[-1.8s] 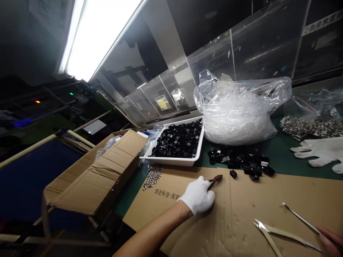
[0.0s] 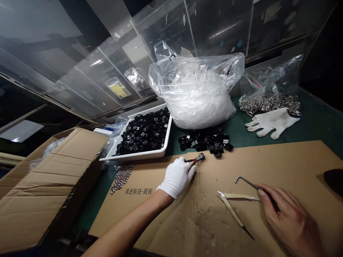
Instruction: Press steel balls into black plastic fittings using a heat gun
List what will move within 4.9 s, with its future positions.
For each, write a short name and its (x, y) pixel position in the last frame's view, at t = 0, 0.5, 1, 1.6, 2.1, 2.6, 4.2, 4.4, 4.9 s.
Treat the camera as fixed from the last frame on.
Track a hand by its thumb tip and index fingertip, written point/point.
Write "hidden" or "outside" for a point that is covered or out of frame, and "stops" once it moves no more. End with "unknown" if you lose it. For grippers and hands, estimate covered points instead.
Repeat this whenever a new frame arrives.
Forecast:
red-handled pliers: (192, 163) (192, 167) (171, 186) (190, 169) (207, 156) (210, 156) (197, 176) (191, 180) (180, 185)
black plastic fitting: hidden hidden hidden hidden hidden hidden (202, 161) (194, 166) (183, 171)
left hand: (195, 167)/(190, 168) (195, 174)/(193, 176) (164, 192)/(170, 191) (192, 176)/(194, 176) (209, 161)/(204, 160) (212, 160)/(206, 160) (198, 182)/(201, 177) (189, 187)/(198, 183) (177, 187)/(188, 190)
right hand: (264, 196)/(260, 188) (198, 160)/(194, 155) unknown

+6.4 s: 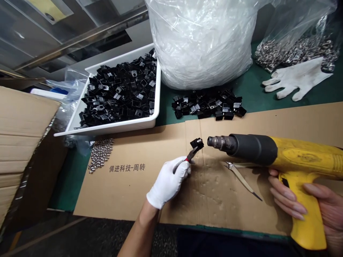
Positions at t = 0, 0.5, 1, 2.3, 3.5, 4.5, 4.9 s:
left hand: (188, 161)/(192, 169) (189, 162)/(192, 171) (183, 156)/(193, 168) (182, 155)/(193, 169) (182, 155)/(194, 168) (184, 158)/(193, 166) (189, 165)/(195, 167)
right hand: (303, 186)/(275, 177) (301, 186)/(275, 178) (297, 184)/(272, 178) (295, 185)/(270, 178) (295, 184)/(270, 178) (300, 184)/(272, 176) (303, 185)/(273, 178)

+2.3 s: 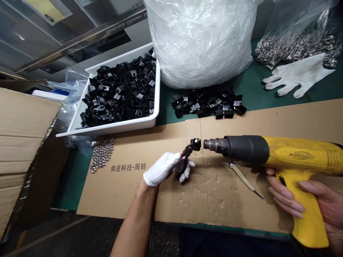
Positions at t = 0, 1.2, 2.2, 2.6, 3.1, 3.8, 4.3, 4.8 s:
red-handled pliers: (185, 155) (186, 155) (187, 155) (190, 159) (189, 160) (191, 161) stops
left hand: (182, 153)/(194, 168) (182, 154)/(195, 167) (185, 156)/(194, 164) (189, 164)/(195, 166) (189, 165)/(194, 165) (191, 167)/(195, 162) stops
right hand: (297, 182)/(271, 176) (297, 182)/(271, 176) (301, 182)/(273, 174) (304, 183)/(274, 176) stops

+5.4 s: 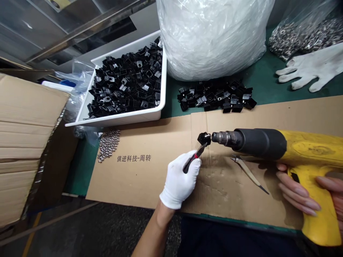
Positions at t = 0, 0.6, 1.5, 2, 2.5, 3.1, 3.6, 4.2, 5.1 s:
black plastic fitting: (204, 138) (205, 139) (205, 140) (205, 140) (206, 141) (197, 144) stops
left hand: (197, 159)/(201, 158) (198, 159)/(200, 157) (198, 160)/(201, 156) (198, 160)/(200, 156) (202, 162)/(199, 154) (201, 161)/(192, 155) stops

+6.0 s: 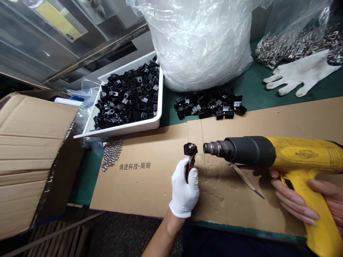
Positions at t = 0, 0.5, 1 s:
left hand: (193, 169)/(194, 162) (196, 172)/(201, 170) (197, 172)/(201, 168)

